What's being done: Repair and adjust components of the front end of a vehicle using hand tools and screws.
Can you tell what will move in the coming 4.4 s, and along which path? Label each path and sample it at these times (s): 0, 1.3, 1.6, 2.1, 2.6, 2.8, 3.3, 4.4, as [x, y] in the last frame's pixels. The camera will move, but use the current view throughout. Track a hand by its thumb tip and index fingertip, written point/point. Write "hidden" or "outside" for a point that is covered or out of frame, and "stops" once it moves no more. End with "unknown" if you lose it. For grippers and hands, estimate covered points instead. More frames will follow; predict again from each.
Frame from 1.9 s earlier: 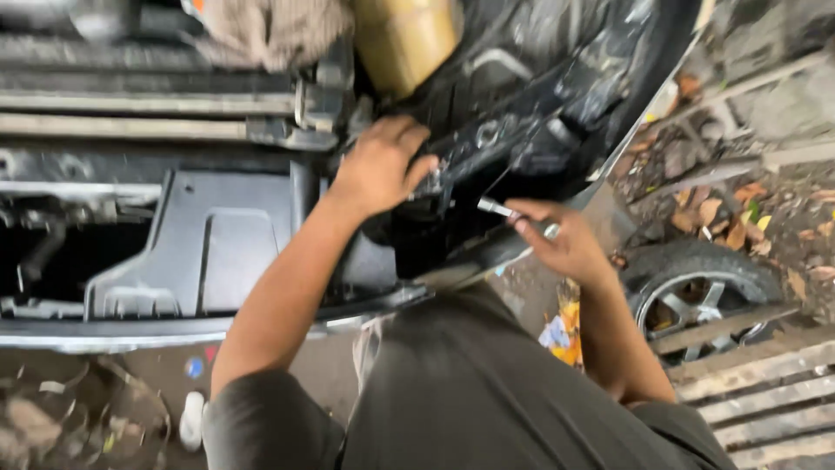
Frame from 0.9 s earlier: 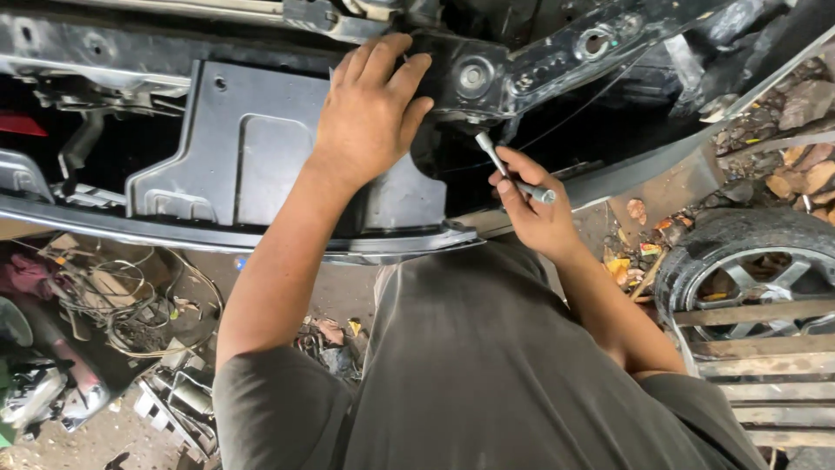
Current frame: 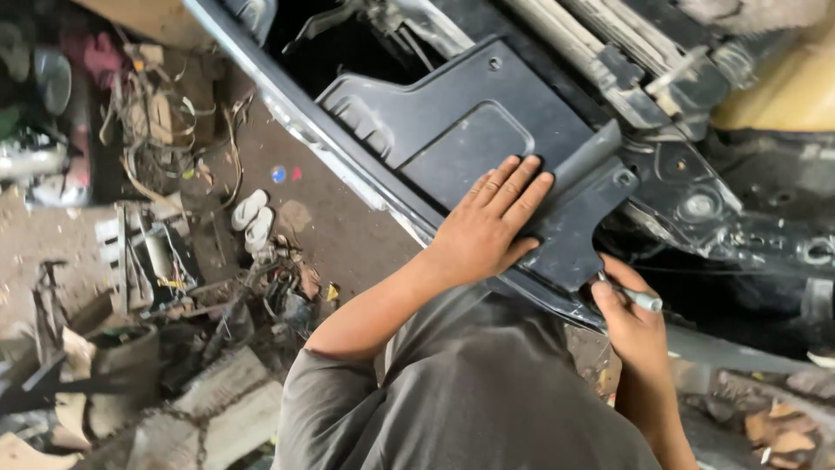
Y-shaped metal socket wrench: [624, 292] hidden [625, 254] [630, 261] [557, 220] [553, 222] [545, 220] [573, 283]
left hand: [532, 246]/[547, 174] [430, 134]/[428, 72] [418, 125]/[416, 68] [414, 152]/[435, 91] [532, 96]/[528, 97] [541, 101]/[533, 99] [542, 95]/[584, 77] [411, 202]/[427, 174]
right hand: [598, 285]/[594, 261] [683, 307]/[688, 303] [629, 233]/[648, 229] [634, 236]/[667, 225] [565, 213]/[569, 200] [564, 210]/[564, 205] [554, 206]/[556, 201] [580, 266]/[590, 247]

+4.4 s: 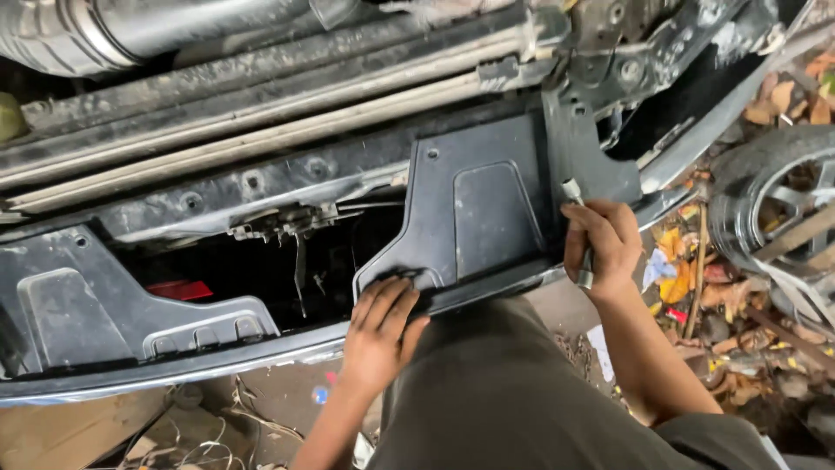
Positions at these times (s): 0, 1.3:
Y-shaped metal socket wrench: [583, 235] [588, 253]
right hand: [571, 218]/[565, 205] [567, 241]/[571, 227]

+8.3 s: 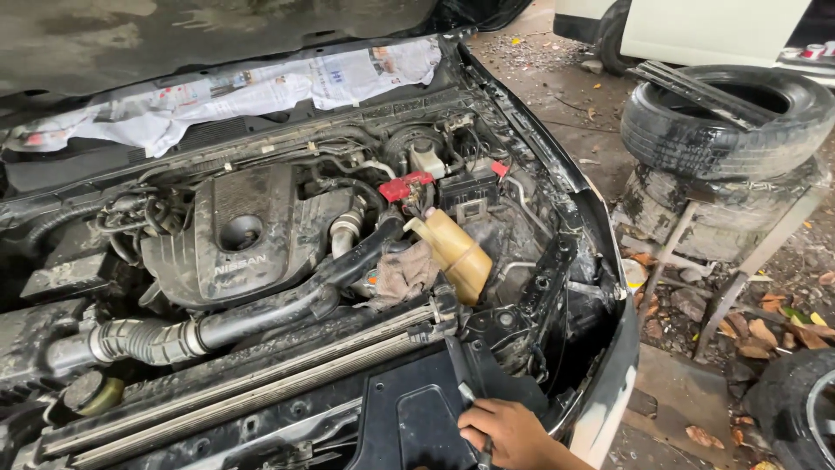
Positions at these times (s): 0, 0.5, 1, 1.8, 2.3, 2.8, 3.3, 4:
Y-shaped metal socket wrench: [480, 424] [478, 422] [484, 421] [489, 416] [490, 408] [494, 403] [485, 371] [472, 340]
right hand: [465, 433]/[467, 426] [461, 427]/[459, 418] [463, 433]/[468, 422] [473, 423]/[473, 413] [478, 417]/[477, 408] [487, 420]/[482, 411] [476, 383]/[477, 373] [464, 344]/[461, 343]

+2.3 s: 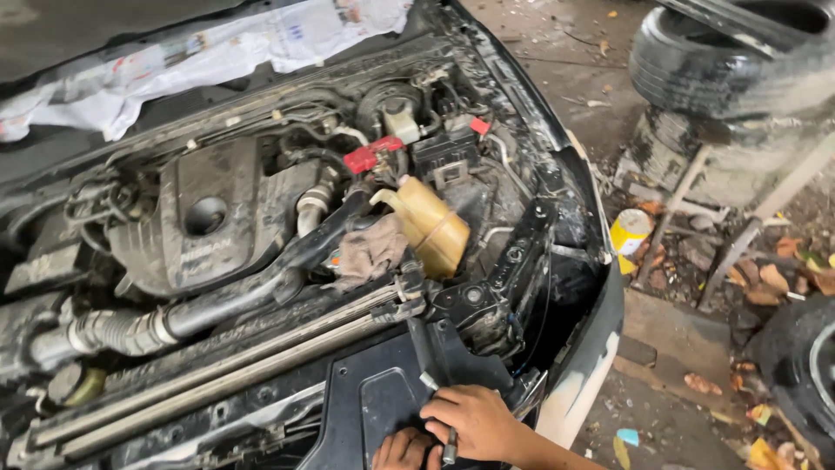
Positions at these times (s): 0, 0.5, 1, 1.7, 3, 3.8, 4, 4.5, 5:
Y-shaped metal socket wrench: [445, 415] [451, 408] [448, 371] [440, 337] [432, 356] [432, 358] [435, 359] [435, 358] [505, 297]
left hand: [439, 446]/[428, 438] [429, 432]/[420, 427] [438, 393]/[428, 387] [442, 382]/[425, 365] [343, 311]/[350, 320] [518, 296]/[565, 301] [505, 297]/[558, 300] [472, 312]/[534, 298] [387, 376]/[447, 327]
right hand: [431, 424]/[430, 415] [442, 425]/[438, 416] [437, 384]/[438, 374] [431, 341]/[428, 339] [429, 374]/[418, 366] [433, 380]/[435, 374] [434, 381]/[437, 374] [441, 381]/[436, 375] [492, 312]/[479, 301]

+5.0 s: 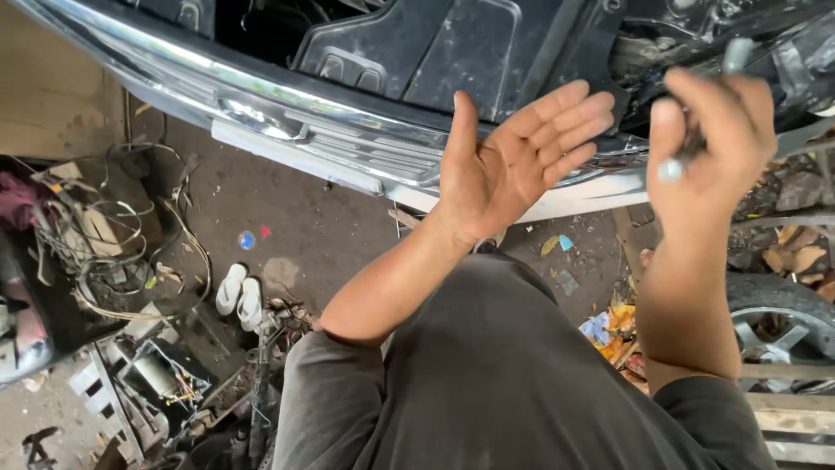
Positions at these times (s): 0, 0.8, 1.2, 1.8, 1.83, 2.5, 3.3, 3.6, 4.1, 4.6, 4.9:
Y-shaped metal socket wrench: [705, 117] [572, 193] [575, 167] [644, 134] [643, 132] [635, 131] [615, 140] [595, 155] [629, 157] [580, 140] [587, 164]
left hand: [456, 92]/[584, 93] [440, 96]/[559, 71] [518, 86]/[599, 63] [568, 126]/[560, 99] [568, 125]/[560, 102] [568, 135]/[553, 119] [568, 157]/[555, 147] [550, 174]/[537, 165] [537, 176]/[535, 155] [614, 330]/[646, 327] [605, 418]/[634, 410]
right hand: [657, 124]/[660, 94] [524, 186]/[528, 174] [541, 167]/[552, 164] [625, 149]/[623, 144] [624, 148]/[623, 144] [612, 136]/[612, 135] [590, 141]/[597, 144] [576, 143]/[580, 143] [616, 123]/[606, 129] [590, 104]/[573, 116] [597, 135]/[585, 149]

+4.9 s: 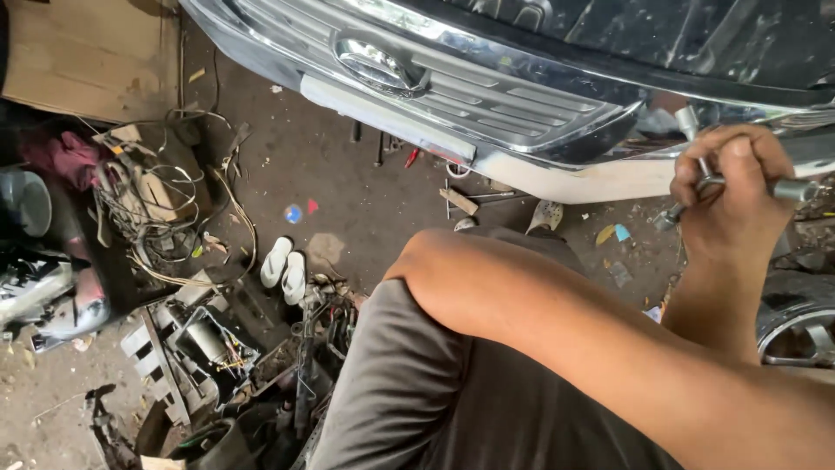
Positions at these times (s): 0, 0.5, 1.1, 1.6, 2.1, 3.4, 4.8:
Y-shaped metal socket wrench: [715, 180] [735, 113] [614, 109] [334, 244] [377, 173] [489, 60] [588, 79]
red and white plastic tub: [457, 167] [457, 167] [457, 167] [457, 167] [414, 163] [323, 193] [428, 150]
bunch of steel spanners: hidden hidden hidden [332, 158] [394, 149] [316, 184] [407, 145]
left hand: [760, 466]/[799, 460] [554, 141]/[555, 108] [456, 193]/[454, 178] [326, 221]/[326, 219] [289, 261]/[292, 256] [298, 206]/[304, 168] [385, 176]/[395, 112]
right hand: [733, 150]/[714, 163] [687, 118]/[685, 108] [624, 117]/[617, 102] [360, 250]/[353, 249] [384, 181]/[392, 167] [490, 140]/[472, 108] [375, 174]/[399, 146]

